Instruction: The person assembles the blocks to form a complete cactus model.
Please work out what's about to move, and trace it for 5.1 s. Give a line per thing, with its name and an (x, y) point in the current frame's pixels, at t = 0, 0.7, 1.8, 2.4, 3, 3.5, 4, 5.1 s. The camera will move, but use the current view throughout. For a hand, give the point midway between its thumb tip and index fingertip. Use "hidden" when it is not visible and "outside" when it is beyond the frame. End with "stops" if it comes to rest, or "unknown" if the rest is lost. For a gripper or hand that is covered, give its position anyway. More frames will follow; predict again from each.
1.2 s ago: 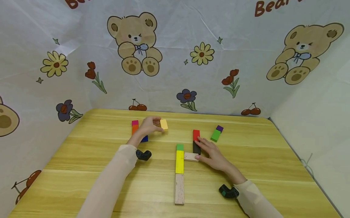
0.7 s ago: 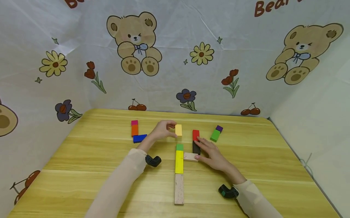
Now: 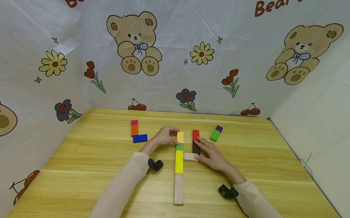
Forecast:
left hand: (181, 138) (182, 138) (180, 145) (182, 171) unknown

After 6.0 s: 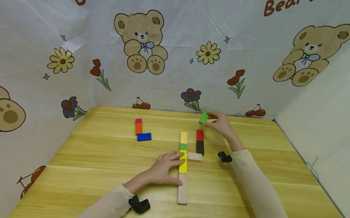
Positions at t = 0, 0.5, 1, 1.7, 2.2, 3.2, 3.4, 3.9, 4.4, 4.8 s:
green rectangular block: (203, 119) (190, 118) (184, 122) (184, 124) stops
right hand: (207, 119) (193, 119) (187, 122) (187, 125) (187, 126) (186, 127) (186, 127) (194, 120) (221, 116) (228, 122)

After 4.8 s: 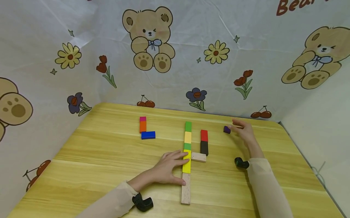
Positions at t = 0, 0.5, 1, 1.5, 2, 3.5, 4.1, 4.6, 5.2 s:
small purple block: (227, 130) (227, 129) (228, 129) (227, 128) (224, 117) (191, 112) (189, 116) (189, 119) (189, 119)
right hand: (234, 123) (232, 129) (232, 129) (232, 128) (228, 117) (195, 112) (193, 116) (192, 118) (193, 119)

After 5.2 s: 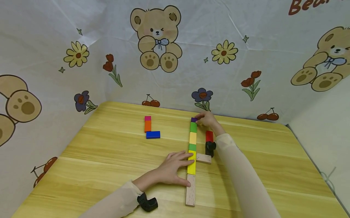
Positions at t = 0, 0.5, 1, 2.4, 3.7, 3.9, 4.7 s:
right hand: (198, 120) (199, 118) (213, 118) (211, 149) (211, 150) unknown

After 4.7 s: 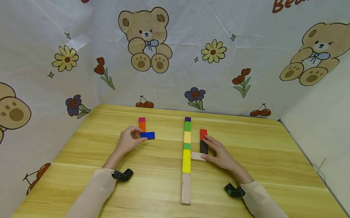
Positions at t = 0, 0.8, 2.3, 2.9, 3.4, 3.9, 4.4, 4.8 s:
blue block: (148, 136) (148, 136) (164, 135) (174, 135) (176, 136) stops
left hand: (146, 136) (146, 136) (161, 134) (172, 134) (175, 135) stops

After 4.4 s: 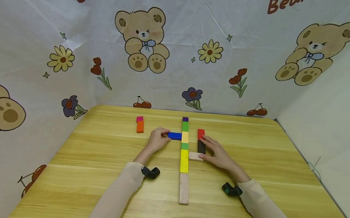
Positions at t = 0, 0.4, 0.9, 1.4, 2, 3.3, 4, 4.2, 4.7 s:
orange block: (140, 127) (140, 127) (140, 127) (140, 126) (142, 127) (151, 121) (167, 124) (168, 125) (169, 126)
left hand: (173, 135) (172, 133) (149, 122) (142, 126) (142, 127) (151, 121) (167, 124) (168, 125) (169, 127)

